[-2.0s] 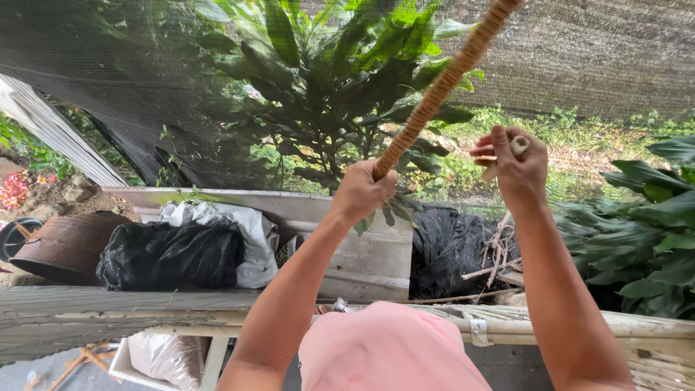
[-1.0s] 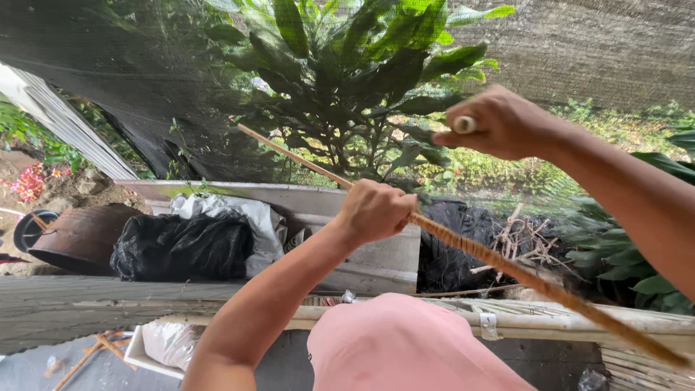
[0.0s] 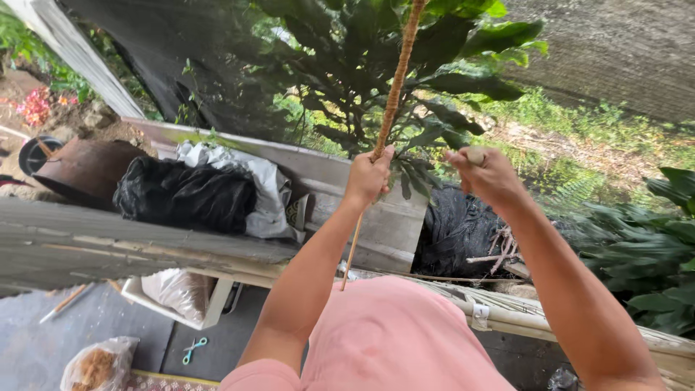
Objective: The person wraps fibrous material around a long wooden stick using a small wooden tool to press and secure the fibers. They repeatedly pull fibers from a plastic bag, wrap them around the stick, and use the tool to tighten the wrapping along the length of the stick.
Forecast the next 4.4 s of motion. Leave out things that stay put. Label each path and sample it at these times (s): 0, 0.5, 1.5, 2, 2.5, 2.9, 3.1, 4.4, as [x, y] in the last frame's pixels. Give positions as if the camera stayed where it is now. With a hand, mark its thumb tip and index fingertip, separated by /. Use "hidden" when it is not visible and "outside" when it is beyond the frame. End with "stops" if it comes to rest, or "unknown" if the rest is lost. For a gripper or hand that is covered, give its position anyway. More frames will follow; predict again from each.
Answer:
long wooden stick wrapped in coconut fiber: [381, 146] [337, 162] [394, 212] [353, 211] [354, 155] [356, 156] [352, 157] [352, 149]
small wooden spool tool with black thread: [476, 163] [412, 174] [413, 147] [401, 214] [429, 160] [421, 158] [418, 160] [401, 209]
left hand: [392, 147]/[387, 168] [342, 159]/[340, 178] [392, 205]/[376, 204] [346, 211]/[344, 205] [368, 160]/[353, 181] [366, 159]/[368, 174] [359, 162]/[355, 180] [357, 156]/[360, 162]
right hand: [450, 157]/[459, 180] [395, 168]/[406, 186] [388, 160]/[416, 165] [382, 207]/[393, 226] [409, 150]/[423, 172] [402, 154]/[416, 169] [399, 155]/[413, 171] [384, 206]/[393, 214]

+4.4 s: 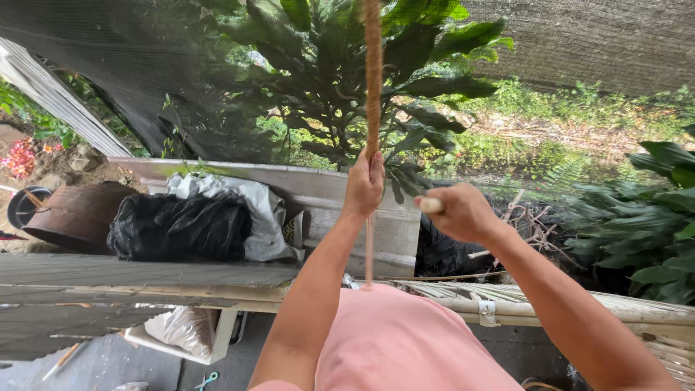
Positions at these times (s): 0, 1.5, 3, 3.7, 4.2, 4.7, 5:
long wooden stick wrapped in coconut fiber: [372, 147] [415, 137] [386, 128] [407, 134] [420, 118] [455, 122] [453, 198]
small wooden spool tool with black thread: [440, 206] [486, 174] [454, 162] [487, 144] [502, 147] [476, 181] [495, 153]
left hand: [381, 153]/[382, 160] [418, 144]/[423, 157] [400, 124]/[400, 161] [426, 138]/[418, 155] [435, 123]/[426, 147] [432, 122]/[427, 129] [438, 184]/[428, 189]
right hand: [420, 206]/[430, 214] [470, 158]/[473, 185] [435, 157]/[440, 179] [471, 135]/[481, 154] [484, 137]/[493, 159] [463, 179]/[467, 180] [470, 162]/[478, 159]

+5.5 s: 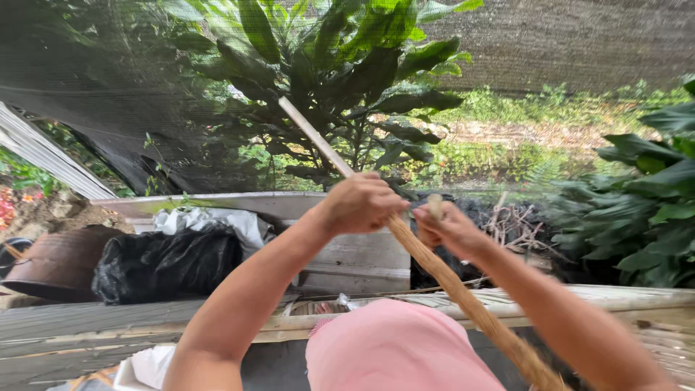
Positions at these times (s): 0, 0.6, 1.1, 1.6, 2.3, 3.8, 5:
long wooden stick wrapped in coconut fiber: [399, 228] [398, 150] [398, 151] [386, 124] [434, 228] [397, 144] [381, 216]
small wooden spool tool with black thread: [435, 214] [462, 170] [463, 148] [484, 167] [487, 145] [426, 205] [414, 231]
left hand: [395, 208]/[393, 211] [417, 154]/[409, 170] [420, 155]/[402, 173] [398, 124]/[389, 151] [413, 213]/[405, 214] [401, 149]/[393, 166] [383, 216]/[378, 220]
right hand: [418, 215]/[427, 233] [441, 160]/[449, 185] [442, 138]/[450, 163] [459, 154]/[463, 178] [458, 157]/[483, 169] [409, 201]/[419, 203] [400, 232]/[407, 245]

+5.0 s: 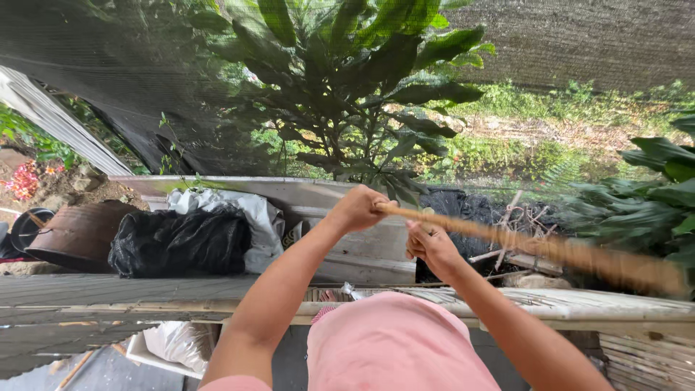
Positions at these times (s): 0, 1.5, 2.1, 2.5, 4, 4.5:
long wooden stick wrapped in coconut fiber: [391, 209] [422, 243] [372, 169] [396, 157] [387, 169] [401, 144]
small wooden spool tool with black thread: [424, 226] [451, 188] [398, 200] [437, 172] [428, 204] [422, 224]
left hand: [394, 209]/[388, 212] [403, 230]/[395, 232] [384, 174]/[376, 185] [404, 158]/[393, 177] [394, 171]/[385, 180] [406, 146]/[395, 161]
right hand: [410, 226]/[416, 240] [428, 200]/[447, 211] [382, 193]/[389, 210] [426, 159]/[426, 176] [411, 192]/[420, 214] [404, 216]/[415, 225]

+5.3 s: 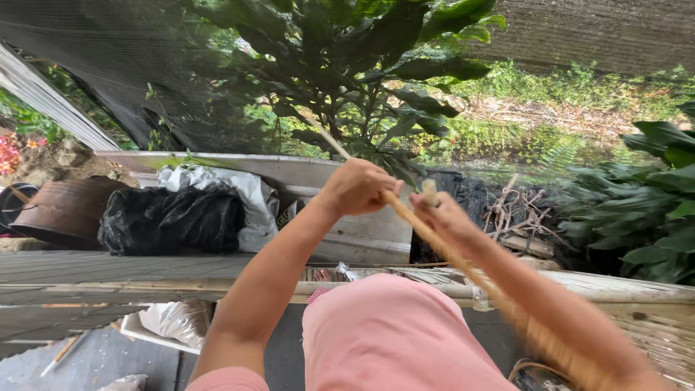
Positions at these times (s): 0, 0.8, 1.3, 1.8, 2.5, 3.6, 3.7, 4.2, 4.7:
long wooden stick wrapped in coconut fiber: [393, 201] [391, 140] [418, 214] [378, 208] [372, 143] [361, 184] [368, 188] [409, 169] [465, 275]
small wooden spool tool with black thread: [429, 200] [439, 193] [423, 165] [411, 216] [420, 182] [441, 172] [429, 169] [434, 207] [471, 241]
left hand: [400, 191]/[392, 195] [398, 141]/[390, 158] [405, 205]/[398, 207] [376, 204]/[379, 205] [364, 146]/[378, 160] [411, 211]/[397, 206] [414, 204]/[394, 206] [402, 154]/[400, 195] [464, 262]/[448, 270]
right hand: [416, 197]/[424, 221] [420, 180]/[423, 194] [410, 176]/[417, 175] [397, 212]/[396, 224] [402, 174]/[390, 171] [424, 179]/[420, 172] [418, 176]/[418, 172] [426, 195]/[424, 218] [476, 241]/[470, 244]

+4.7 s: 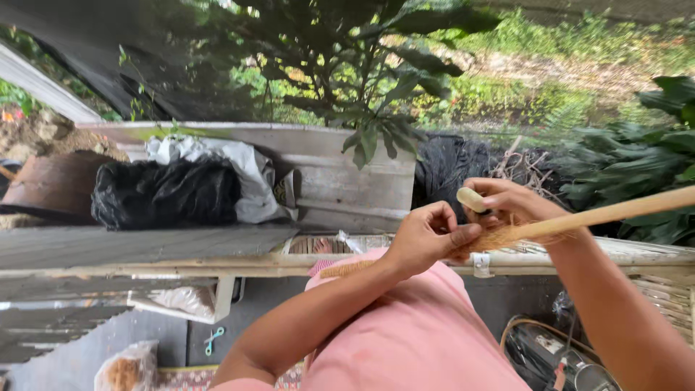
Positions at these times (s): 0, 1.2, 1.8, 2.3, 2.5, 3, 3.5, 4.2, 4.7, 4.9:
long wooden stick wrapped in coconut fiber: [472, 241] [439, 242] [440, 247] [434, 243] [434, 237] [423, 192] [416, 133] [447, 107] [444, 105] [422, 94]
small wooden spool tool with black thread: [479, 205] [477, 208] [448, 226] [442, 223] [443, 215] [425, 181] [389, 134] [393, 158] [374, 139] [352, 108]
left hand: [472, 227]/[455, 236] [444, 208]/[441, 227] [447, 212]/[459, 212] [438, 208]/[453, 194] [441, 207]/[460, 209] [418, 186]/[416, 173] [407, 138]/[382, 144] [411, 129]/[398, 160] [390, 121]/[380, 137] [367, 89]/[356, 86]
right hand: [484, 205]/[477, 208] [476, 189]/[490, 198] [443, 215]/[461, 206] [484, 257]/[489, 261] [479, 277]/[471, 239] [447, 199]/[453, 200] [431, 147]/[438, 156] [455, 120]/[456, 139] [449, 116]/[444, 135] [423, 124]/[415, 125]

